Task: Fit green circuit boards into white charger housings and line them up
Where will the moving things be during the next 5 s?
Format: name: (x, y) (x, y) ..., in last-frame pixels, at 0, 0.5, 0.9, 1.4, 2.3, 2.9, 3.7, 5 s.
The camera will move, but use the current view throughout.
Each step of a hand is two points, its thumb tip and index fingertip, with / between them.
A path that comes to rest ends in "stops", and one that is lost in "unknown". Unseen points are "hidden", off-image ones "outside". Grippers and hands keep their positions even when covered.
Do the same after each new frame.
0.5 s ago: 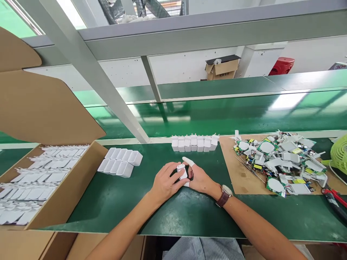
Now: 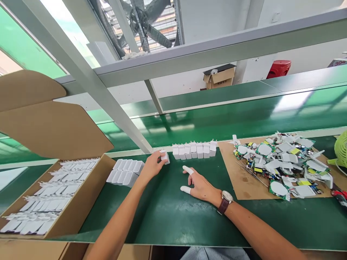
white charger housing: (139, 168) (139, 168) (158, 170) (176, 171) (173, 180) (176, 179) (176, 178) (182, 179)
green circuit board with plug cap: (279, 189) (279, 189) (279, 189) (277, 186) (195, 182) (182, 177) stops
left hand: (168, 159)/(166, 156) (146, 155)/(145, 153) (161, 175)/(158, 177) (180, 177)/(177, 168) (182, 189)/(175, 167) (181, 187)/(177, 169) (180, 182)/(180, 168) (183, 186)/(184, 172)
right hand: (184, 189)/(182, 168) (185, 187)/(182, 171) (184, 185)/(181, 172) (276, 186)/(269, 178) (197, 180)/(196, 170) (190, 183)/(182, 169) (187, 185)/(180, 169) (189, 183)/(182, 172)

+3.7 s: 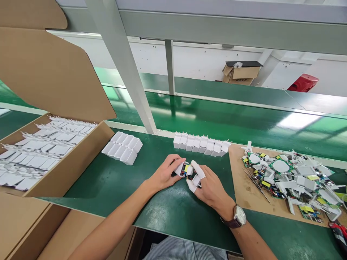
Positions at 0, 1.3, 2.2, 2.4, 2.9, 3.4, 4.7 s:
white charger housing: (180, 168) (186, 171) (184, 168) (179, 171) (179, 170) (187, 172) (189, 174)
left hand: (183, 173)/(187, 159) (185, 177)/(190, 163) (184, 181)/(176, 149) (183, 174)/(184, 161) (182, 173)/(180, 171) (189, 186)/(184, 159) (187, 183)/(192, 176)
right hand: (191, 179)/(190, 161) (195, 177)/(191, 165) (191, 176)/(184, 168) (191, 176)/(184, 168) (189, 177)/(185, 168) (192, 167)/(184, 168) (182, 186)/(189, 155)

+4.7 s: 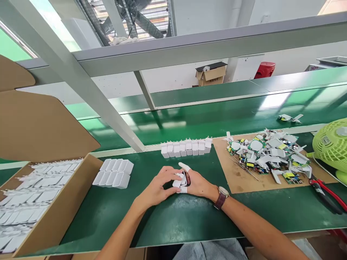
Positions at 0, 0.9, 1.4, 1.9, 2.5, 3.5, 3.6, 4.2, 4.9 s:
white charger housing: (181, 180) (163, 166) (156, 152) stops
white charger housing: (127, 167) (127, 167) (127, 167) (125, 169) (171, 170) stops
green circuit board with plug cap: (234, 146) (234, 146) (234, 146) (234, 146) (231, 144) (193, 178) stops
green circuit board with plug cap: (285, 118) (285, 118) (285, 118) (285, 118) (285, 118) (285, 118) (285, 118) (225, 122) (225, 152)
left hand: (180, 188)/(182, 180) (165, 170)/(162, 167) (159, 155)/(158, 153) (127, 168)/(123, 172) (178, 177)/(173, 172) (174, 181)/(172, 174) (175, 181)/(174, 174) (171, 180)/(170, 175) (175, 179)/(174, 172)
right hand: (177, 193)/(178, 162) (180, 192)/(179, 164) (180, 190)/(178, 165) (180, 189)/(177, 168) (232, 146)/(229, 143) (198, 167)/(199, 160) (213, 143)/(216, 141) (223, 124)/(224, 120) (219, 163)/(215, 154)

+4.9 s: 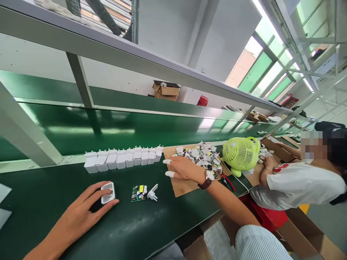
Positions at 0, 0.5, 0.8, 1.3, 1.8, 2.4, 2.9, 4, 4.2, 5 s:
white charger housing: (108, 193) (111, 199) (111, 200) (107, 197) (109, 196) (111, 197) (113, 197) (120, 194) (119, 199) (122, 197)
green circuit board with plug cap: (139, 193) (141, 197) (127, 187) (122, 193) (122, 193) (123, 192) (124, 193) hidden hidden hidden
left hand: (116, 200)/(114, 192) (117, 208)/(115, 196) (117, 210)/(111, 184) (115, 203)/(110, 183) (115, 203)/(112, 183) (117, 204)/(113, 183) (119, 204)/(115, 183) (121, 211)/(104, 179) (121, 211)/(118, 185) (116, 209)/(116, 189)
right hand: (169, 174)/(167, 166) (148, 203)/(143, 188) (137, 192)/(133, 177) (134, 199)/(128, 184) (132, 198)/(125, 183) (133, 196)/(127, 180) (131, 199)/(126, 182) (130, 200)/(120, 194) (131, 202)/(118, 198) (129, 203)/(124, 187)

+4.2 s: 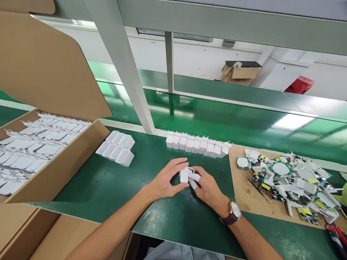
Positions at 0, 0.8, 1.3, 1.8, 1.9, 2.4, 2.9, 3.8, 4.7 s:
white charger housing: (186, 175) (188, 174) (189, 178) (190, 175) (191, 178) (191, 177) (183, 169) (163, 140) (163, 140)
green circuit board with plug cap: (242, 162) (242, 162) (242, 162) (242, 162) (242, 162) (242, 162) (242, 162) (242, 162) (246, 155)
white charger housing: (125, 157) (125, 157) (125, 157) (125, 157) (125, 157) (125, 157) (125, 157) (122, 159) (173, 161)
left hand: (187, 185)/(188, 164) (183, 182)/(185, 165) (191, 188)/(190, 169) (187, 183)/(190, 174) (188, 187)/(193, 179) (189, 185)/(194, 182) (181, 175)/(180, 171) (124, 164)/(116, 159) (176, 168)/(171, 170)
right hand: (193, 180)/(185, 173) (192, 182)/(191, 167) (194, 171)/(184, 176) (187, 184)/(196, 160) (185, 187)/(192, 159) (187, 186)/(189, 161) (186, 187)/(189, 163) (187, 184)/(185, 168) (257, 166)/(245, 159)

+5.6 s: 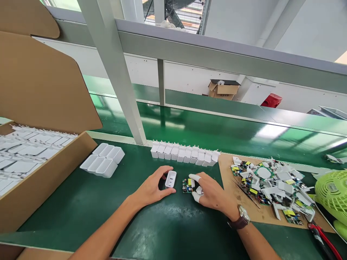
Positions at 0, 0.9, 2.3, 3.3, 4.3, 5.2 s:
green circuit board with plug cap: (188, 186) (190, 173) (181, 185) (182, 184) (181, 186) (177, 182)
white charger housing: (171, 179) (172, 193) (173, 184) (173, 184) (176, 186) (179, 184)
left hand: (173, 190)/(172, 170) (176, 212)/(181, 184) (179, 191)/(181, 174) (180, 191)/(181, 173) (180, 192)/(183, 174) (177, 190)/(172, 162)
right hand: (198, 193)/(187, 180) (198, 182)/(194, 166) (188, 196)/(185, 178) (189, 193)/(188, 176) (185, 196)/(185, 178) (185, 193)/(177, 184)

